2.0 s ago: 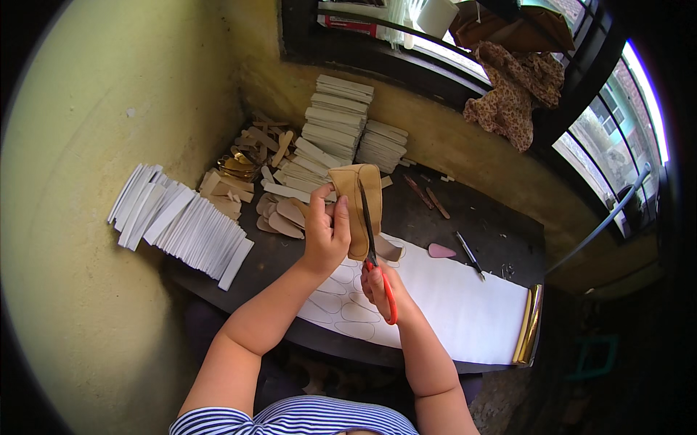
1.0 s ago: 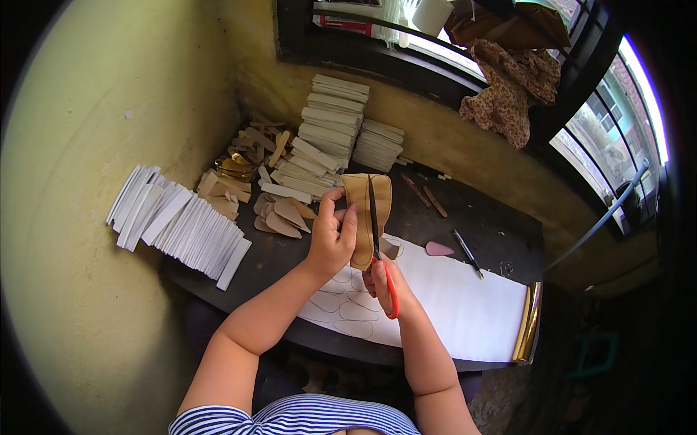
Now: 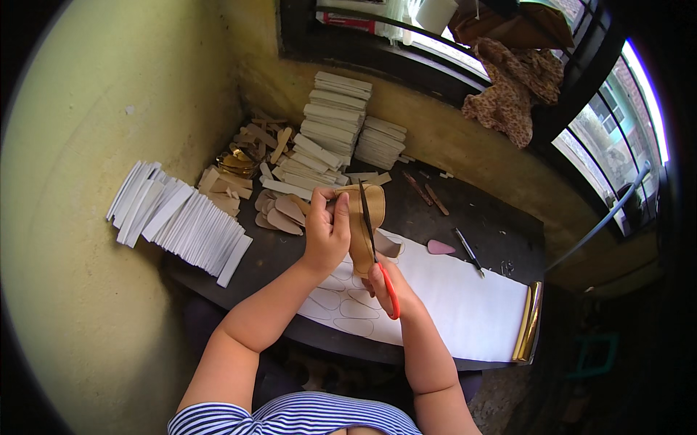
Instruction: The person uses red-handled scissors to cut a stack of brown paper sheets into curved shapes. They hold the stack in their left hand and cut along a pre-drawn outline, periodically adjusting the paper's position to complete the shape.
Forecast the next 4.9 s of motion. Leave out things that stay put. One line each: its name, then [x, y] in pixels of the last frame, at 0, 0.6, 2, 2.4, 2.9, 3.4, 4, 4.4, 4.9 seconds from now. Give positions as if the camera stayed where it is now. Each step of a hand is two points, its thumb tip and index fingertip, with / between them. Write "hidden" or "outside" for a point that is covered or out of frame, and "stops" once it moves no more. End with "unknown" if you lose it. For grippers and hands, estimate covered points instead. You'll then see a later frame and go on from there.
red-handled scissors: [377, 259] [374, 258] [377, 252] [379, 250] [382, 250] [383, 250] [386, 248] [390, 247] [405, 246]
brown paper stack with drawn outline: [363, 223] [357, 219] [364, 228] [368, 233] [370, 236] [371, 238] [372, 243] [372, 245] [371, 222]
left hand: [346, 197]/[342, 198] [341, 194]/[337, 192] [353, 202]/[349, 200] [357, 206]/[352, 206] [361, 211]/[356, 209] [365, 212]/[360, 212] [368, 215]/[363, 213] [369, 215]/[364, 212] [359, 206]/[352, 200]
right hand: [365, 265]/[360, 271] [364, 264]/[357, 275] [374, 261]/[359, 264] [376, 262]/[359, 261] [376, 260]/[360, 260] [376, 260]/[360, 260] [377, 257]/[364, 258] [378, 254]/[369, 260] [385, 247]/[391, 243]

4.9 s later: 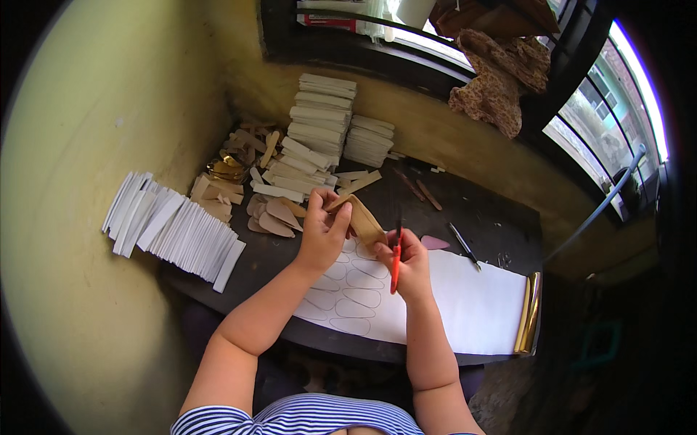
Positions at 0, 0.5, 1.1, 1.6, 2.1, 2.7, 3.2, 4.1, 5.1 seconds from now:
red-handled scissors: [397, 244] [439, 250] [397, 228] [433, 226] [418, 229] [415, 246] [415, 240] stops
brown paper stack with drawn outline: [363, 221] [393, 267] [370, 179] [405, 166] [383, 188] [371, 227] [373, 228] [373, 223] [371, 220]
left hand: [349, 206]/[342, 200] [376, 267]/[380, 261] [366, 185]/[366, 179] [425, 168]/[425, 164] [417, 180]/[402, 162] [415, 212]/[399, 194] [415, 211]/[396, 196] [413, 207]/[399, 195] [414, 205]/[398, 192]
right hand: [377, 245]/[383, 240] [423, 232]/[428, 228] [381, 247]/[409, 235] [413, 235]/[418, 226] [400, 247]/[399, 229] [414, 270]/[388, 242] [414, 265]/[389, 237] [413, 263]/[391, 237] [416, 262]/[391, 247]

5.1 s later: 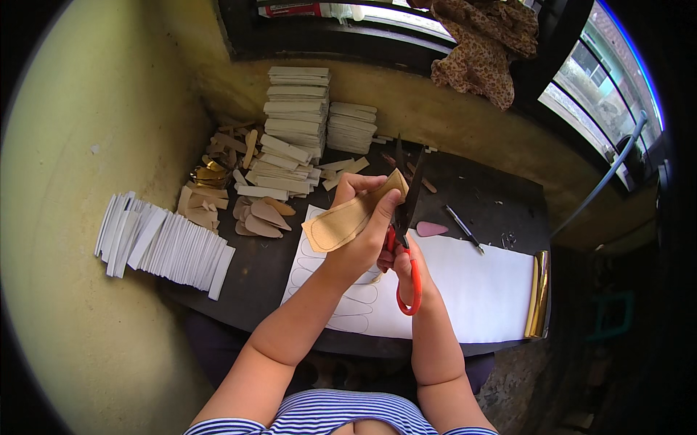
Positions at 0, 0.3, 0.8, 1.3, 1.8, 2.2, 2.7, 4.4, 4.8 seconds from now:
brown paper stack with drawn outline: [351, 215] [352, 215] [349, 211] [346, 207] [330, 196] [334, 197] [337, 196] [356, 200] [354, 199]
left hand: [397, 195]/[379, 181] [398, 194]/[382, 182] [395, 193]/[380, 180] [386, 186]/[372, 173] [372, 174]/[358, 164] [375, 176]/[363, 167] [377, 178]/[366, 168] [393, 195]/[383, 180] [392, 193]/[382, 180]
right hand: [404, 258]/[380, 240] [408, 257]/[379, 239] [402, 252]/[383, 247] [388, 251]/[377, 242] [386, 245]/[372, 252] [389, 243]/[375, 253] [387, 244]/[380, 252] [387, 235]/[384, 242] [391, 232]/[387, 242]

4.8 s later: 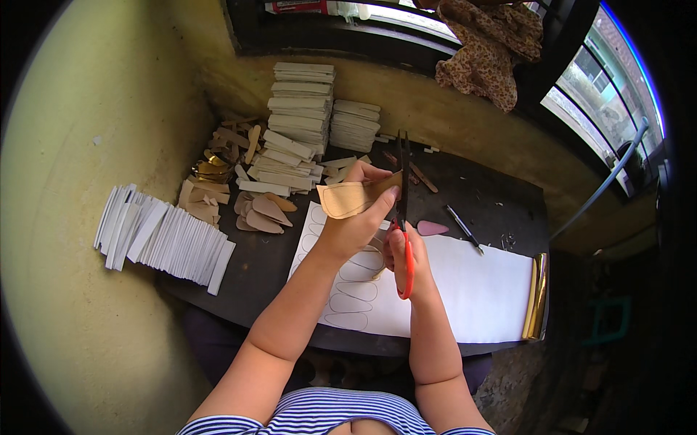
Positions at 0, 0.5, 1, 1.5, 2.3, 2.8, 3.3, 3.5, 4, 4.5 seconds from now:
brown paper stack with drawn outline: [356, 196] [357, 197] [347, 185] [347, 191] [347, 203] [345, 202] [345, 202] [346, 200] [363, 161] [367, 166]
left hand: [393, 191]/[384, 178] [395, 193]/[386, 179] [386, 188]/[378, 171] [390, 184]/[379, 175] [394, 187]/[380, 181] [392, 186]/[378, 180] [392, 186]/[377, 179] [391, 185]/[377, 178] [380, 174]/[371, 160] [385, 178]/[379, 161]
right hand: [392, 230]/[388, 240] [390, 226]/[388, 237] [391, 227]/[384, 229] [380, 233]/[377, 235] [387, 233]/[379, 238] [383, 232]/[380, 241] [381, 232]/[378, 242] [385, 230]/[381, 240] [386, 233]/[379, 238] [378, 238]/[375, 240]

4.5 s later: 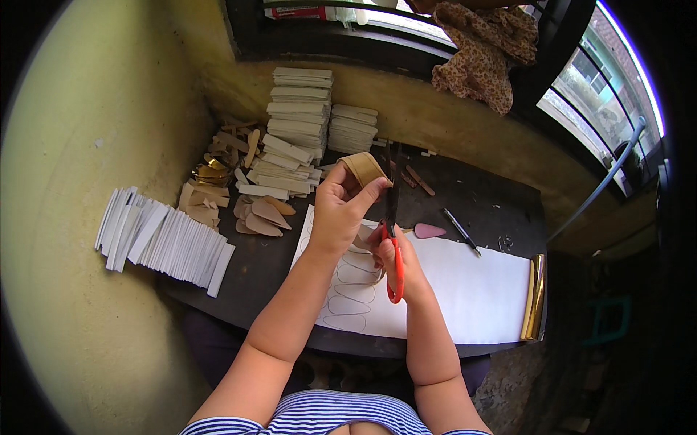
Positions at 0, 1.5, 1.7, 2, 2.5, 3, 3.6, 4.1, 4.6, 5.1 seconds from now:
brown paper stack with drawn outline: [365, 170] [362, 168] [362, 168] [363, 169] [366, 168] [366, 167] [366, 167] [364, 166] [362, 166] [356, 148]
left hand: [383, 181]/[377, 164] [378, 187]/[373, 163] [378, 186]/[374, 164] [377, 186]/[373, 164] [374, 180]/[371, 164] [376, 180]/[373, 164] [375, 182]/[372, 166] [372, 180]/[370, 165] [365, 172]/[363, 160] [359, 169]/[354, 153]

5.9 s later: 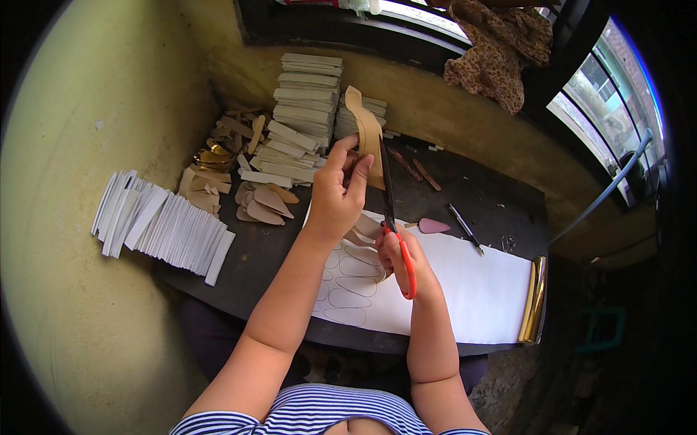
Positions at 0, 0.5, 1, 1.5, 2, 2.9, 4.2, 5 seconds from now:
brown paper stack with drawn outline: [368, 136] [365, 138] [378, 142] [375, 142] [371, 144] [377, 147] [365, 143] [373, 146]

